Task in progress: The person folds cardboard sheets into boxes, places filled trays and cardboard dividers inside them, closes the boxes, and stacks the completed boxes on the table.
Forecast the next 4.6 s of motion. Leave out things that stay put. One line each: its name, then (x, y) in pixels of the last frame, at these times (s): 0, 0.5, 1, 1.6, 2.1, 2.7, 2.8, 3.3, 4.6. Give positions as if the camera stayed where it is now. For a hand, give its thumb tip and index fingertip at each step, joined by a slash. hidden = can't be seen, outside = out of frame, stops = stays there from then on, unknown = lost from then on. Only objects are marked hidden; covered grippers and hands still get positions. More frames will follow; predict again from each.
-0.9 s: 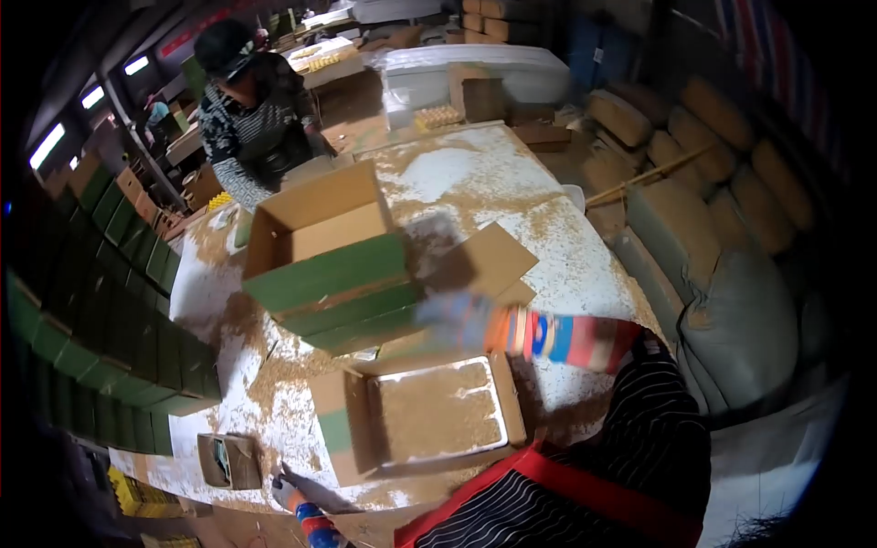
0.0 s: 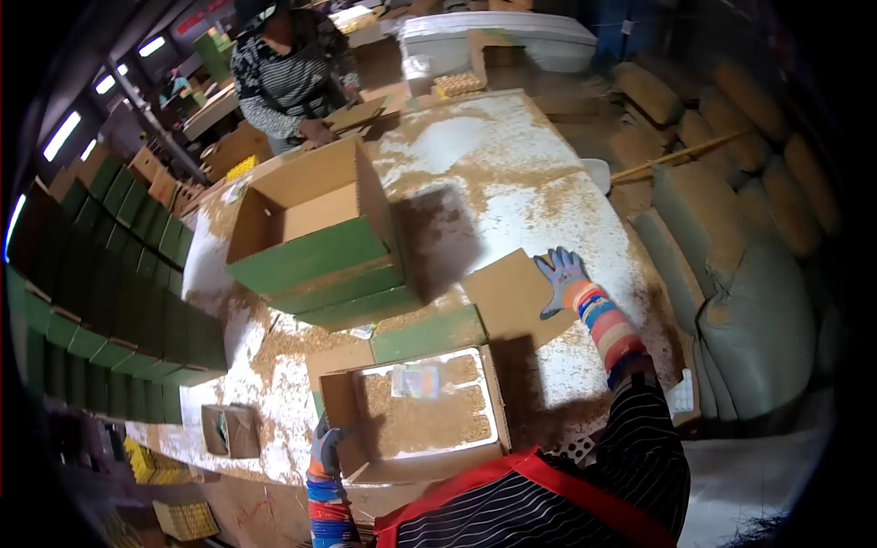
open green cardboard box with filled tray: (414, 408) (417, 403) (398, 421) (460, 361) (283, 211) (284, 192) (245, 200) (159, 229) (159, 229)
stack of green cardboard boxes: (326, 247) (326, 247) (326, 247) (326, 247) (326, 247) (348, 264) (310, 266) (215, 269) (215, 269)
brown cardboard divider: (513, 293) (552, 286) (389, 428) (519, 346) hidden hidden hidden hidden hidden
brown cardboard divider: (548, 326) (548, 326) (548, 326) (548, 326) (548, 326) (548, 326) (548, 326) (548, 326) (505, 276)
flattened green and brown carton: (326, 373) (326, 373) (326, 373) (326, 373) (326, 373) (326, 373) (326, 373) (326, 373) (354, 420)
small printed packet: (362, 332) (362, 332) hidden hidden hidden (368, 321) (350, 319) (201, 422) hidden
left hand: (341, 429)/(350, 420) (350, 421)/(349, 404) (319, 408)/(335, 392) (380, 367)/(372, 323) (252, 282)/(256, 266) (360, 328)/(362, 329) (343, 330)/(344, 330) (218, 426)/(199, 417) (357, 491)/(366, 474)
right hand: (545, 314)/(540, 258) (573, 281)/(589, 247) (433, 422)/(417, 411) (565, 338)/(552, 324) (385, 182)/(380, 156) (393, 283)/(391, 263) (354, 279)/(357, 254) (253, 309)/(253, 282) (511, 275)/(515, 267)

